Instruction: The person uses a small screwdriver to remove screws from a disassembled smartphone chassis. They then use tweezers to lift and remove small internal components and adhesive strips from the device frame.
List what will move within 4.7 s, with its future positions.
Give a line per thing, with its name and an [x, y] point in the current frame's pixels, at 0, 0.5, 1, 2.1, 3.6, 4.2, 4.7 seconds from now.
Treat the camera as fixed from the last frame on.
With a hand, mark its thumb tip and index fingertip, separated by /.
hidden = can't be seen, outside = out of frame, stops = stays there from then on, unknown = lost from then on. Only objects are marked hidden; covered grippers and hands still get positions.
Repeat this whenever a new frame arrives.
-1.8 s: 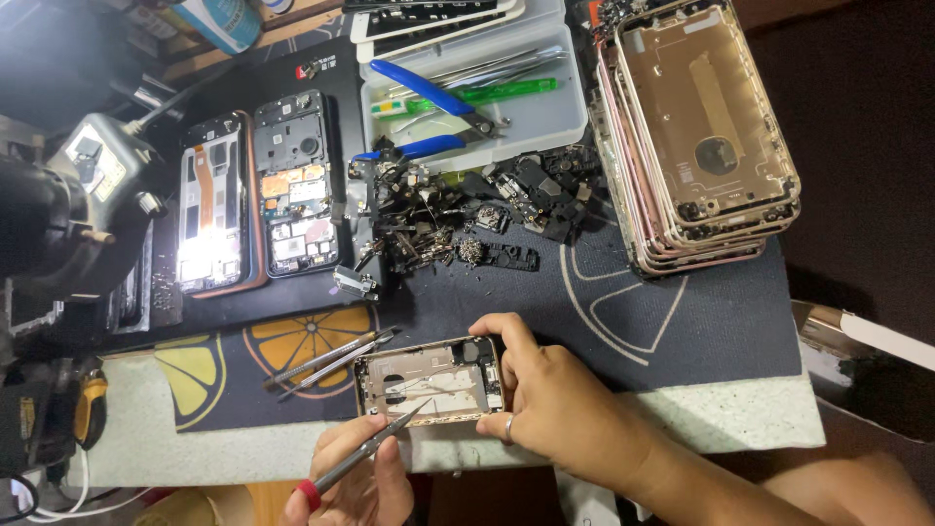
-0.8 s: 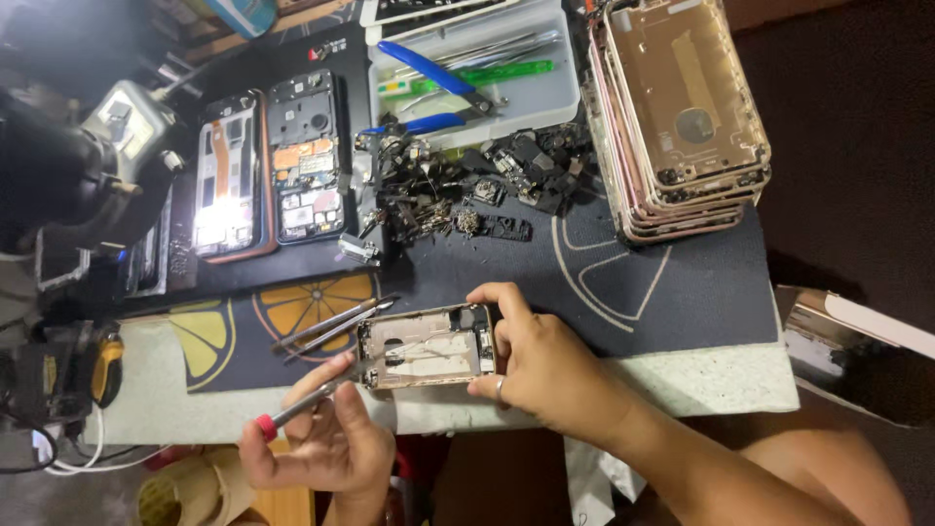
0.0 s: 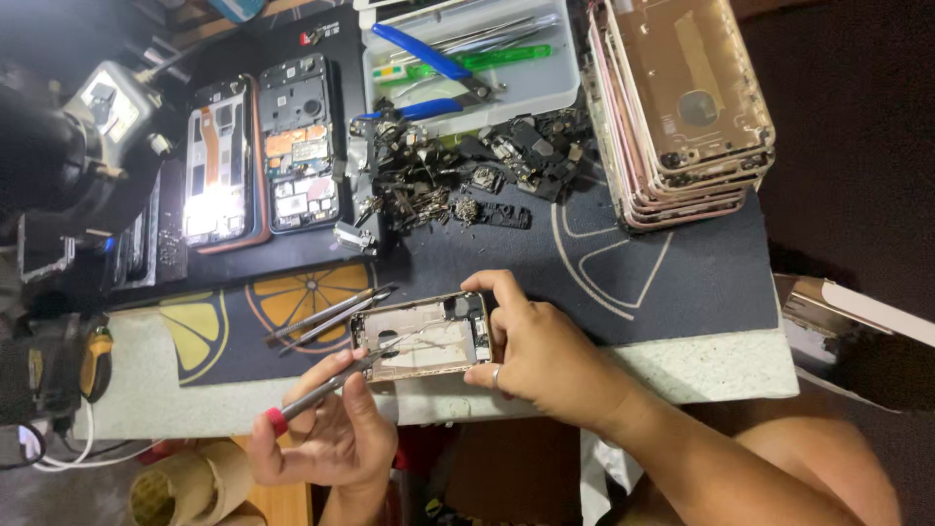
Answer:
small screwdriver with red cap: [324, 389] [333, 387] [334, 383] [388, 413] [390, 402] [351, 392] [365, 368]
left hand: [352, 374]/[275, 406] [360, 374]/[275, 401] [355, 377]/[270, 396] [409, 395]/[344, 399] [408, 408]/[325, 417] [371, 393]/[285, 402] [386, 369]/[303, 377]
right hand: [469, 379]/[470, 293] [474, 381]/[469, 286] [470, 377]/[464, 287] [479, 379]/[469, 288] [483, 378]/[477, 292] [492, 378]/[476, 286] [483, 372]/[480, 292]

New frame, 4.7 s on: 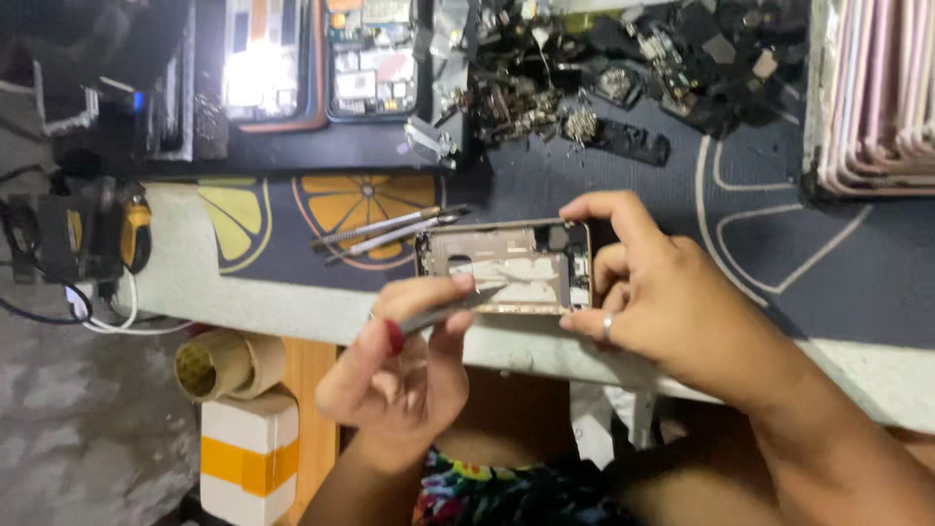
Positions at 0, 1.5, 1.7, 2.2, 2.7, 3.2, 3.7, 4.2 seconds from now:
small screwdriver with red cap: [435, 314] [491, 258] [508, 252] [493, 258] [526, 303] [548, 307] [563, 323] [569, 326]
opened gold smartphone chassis: [504, 267] [494, 280] [490, 281] [497, 280] [494, 273] [498, 272] [498, 274] [491, 285]
left hand: [455, 311]/[364, 325] [515, 266]/[461, 231] [523, 260]/[482, 220] [511, 265]/[460, 236] [549, 305]/[504, 295] [547, 314]/[541, 308] [550, 324]/[564, 332] [550, 335]/[574, 343]
right hand: [562, 324]/[568, 223] [570, 334]/[570, 238] [579, 324]/[566, 235] [577, 327]/[563, 234] [583, 330]/[562, 229] [579, 312]/[564, 227] [576, 306]/[562, 230] [568, 306]/[560, 278]

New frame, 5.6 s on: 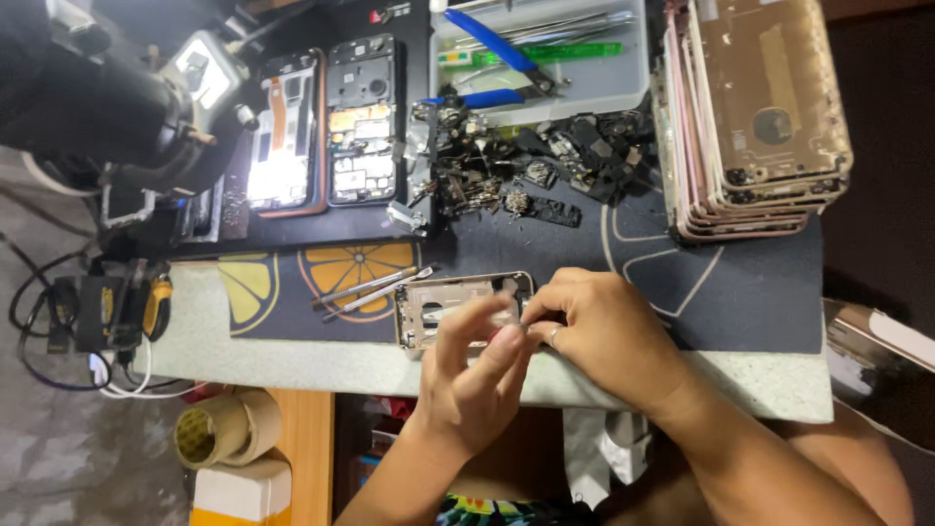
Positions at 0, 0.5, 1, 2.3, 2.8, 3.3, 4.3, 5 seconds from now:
small screwdriver with red cap: [505, 319] [511, 317] [495, 335] [440, 347] [464, 335] [384, 331] [494, 330] [491, 340]
left hand: [537, 337]/[520, 324] [529, 343]/[500, 330] [516, 338]/[467, 333] [472, 346]/[390, 335] [487, 342]/[416, 337] [421, 339]/[338, 345] [505, 332]/[481, 318] [508, 337]/[471, 339]
right hand: [536, 334]/[529, 321] [537, 337]/[527, 319] [529, 332]/[534, 319] [563, 294]/[562, 288] [531, 336]/[524, 311] [526, 280]/[533, 271] [532, 353]/[517, 281] [536, 354]/[525, 287]

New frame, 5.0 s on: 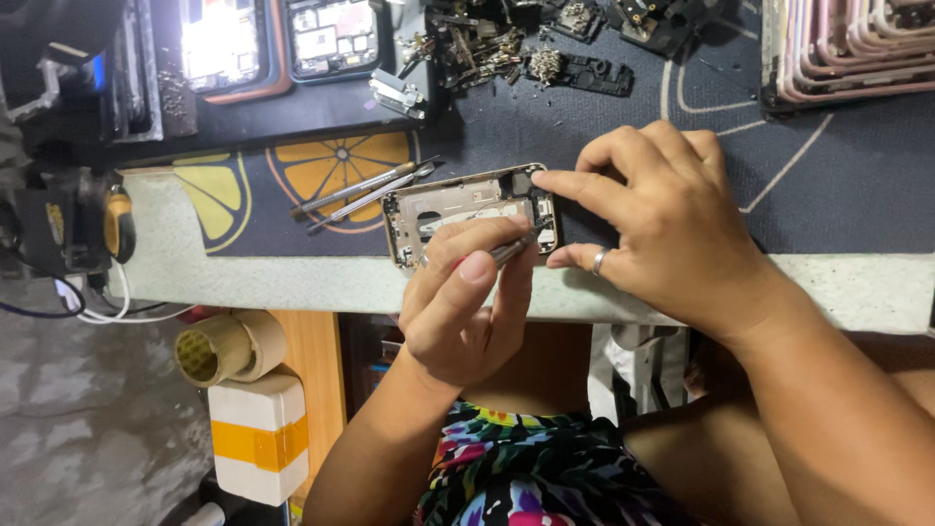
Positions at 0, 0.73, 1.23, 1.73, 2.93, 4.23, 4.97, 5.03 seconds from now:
small screwdriver with red cap: [507, 253] [382, 259] [434, 287] [456, 318] [444, 315] [446, 323] stops
opened gold smartphone chassis: [472, 216] [433, 211] [444, 211] [455, 237] [454, 245] stops
left hand: [526, 247]/[480, 253] [431, 252]/[285, 270] [465, 276]/[365, 316] [484, 300]/[386, 350] [473, 300]/[371, 339] [480, 307]/[369, 353] stops
right hand: [558, 266]/[545, 184] [548, 115]/[559, 59] [533, 272]/[521, 195] [536, 266]/[519, 198] [536, 273]/[529, 171] stops

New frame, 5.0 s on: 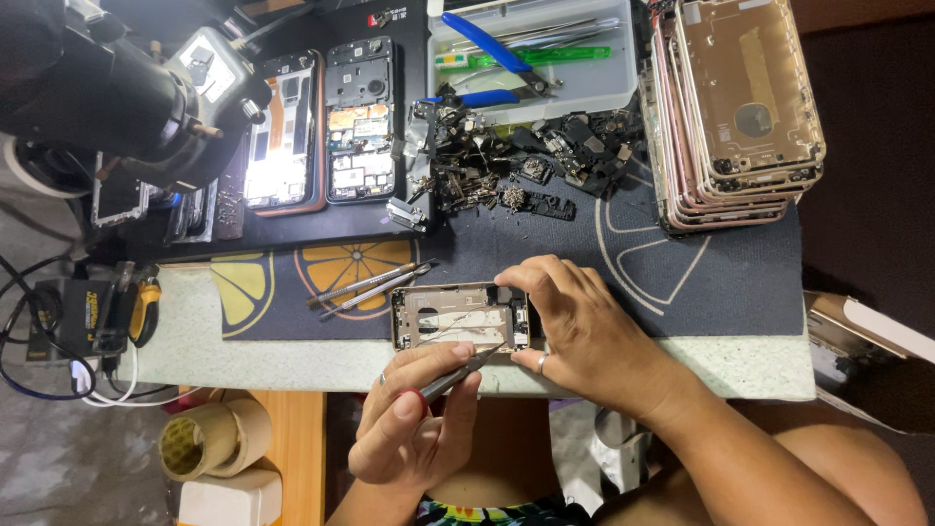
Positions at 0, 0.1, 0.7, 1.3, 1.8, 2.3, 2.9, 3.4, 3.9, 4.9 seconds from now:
small screwdriver with red cap: [451, 378] [452, 380] [452, 382] [452, 381] [456, 383] [455, 384] [457, 383] [457, 386] [459, 383] [448, 351]
left hand: [473, 373]/[405, 387] [473, 373]/[405, 387] [474, 377]/[403, 390] [474, 376]/[405, 387] [476, 380]/[410, 392] [474, 379]/[407, 390] [478, 380]/[410, 392] [477, 382]/[409, 399] [478, 380]/[411, 396] [468, 352]/[403, 343]

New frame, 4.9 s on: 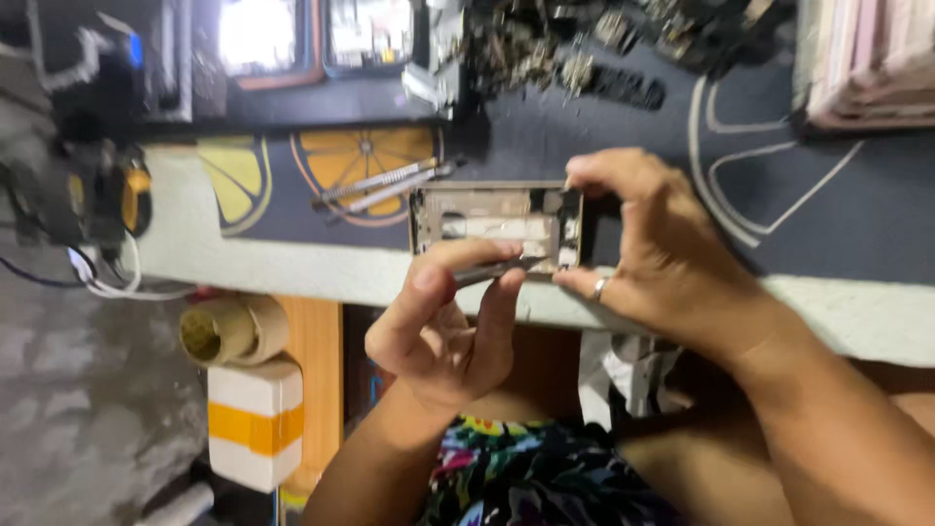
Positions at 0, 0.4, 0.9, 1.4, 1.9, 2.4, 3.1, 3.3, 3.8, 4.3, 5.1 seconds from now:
small screwdriver with red cap: [488, 272] [500, 293] [510, 291] [510, 296] [498, 320] [501, 321] [509, 318] [514, 317] [422, 344] [520, 376] [309, 228]
opened gold smartphone chassis: [495, 229] [487, 235] [483, 237] [488, 231] [493, 223] [493, 224] [495, 224] [496, 224] [508, 250] [542, 275] [561, 248]
left hand: [512, 271]/[427, 264] [525, 294]/[463, 298] [527, 289]/[490, 294] [529, 292]/[497, 299] [524, 307]/[476, 329] [523, 308]/[482, 332] [527, 307]/[498, 333] [523, 309]/[509, 328] [443, 339]/[377, 353] [533, 349]/[532, 333] [343, 233]/[347, 201]
right hand: [559, 274]/[588, 166] [556, 280]/[576, 178] [566, 281]/[563, 189] [561, 277]/[571, 189] [561, 279]/[564, 189] [559, 282]/[563, 183] [563, 283]/[564, 188] [564, 283]/[567, 188] [565, 330]/[570, 280] [580, 401]/[585, 352] [544, 311]/[568, 195]

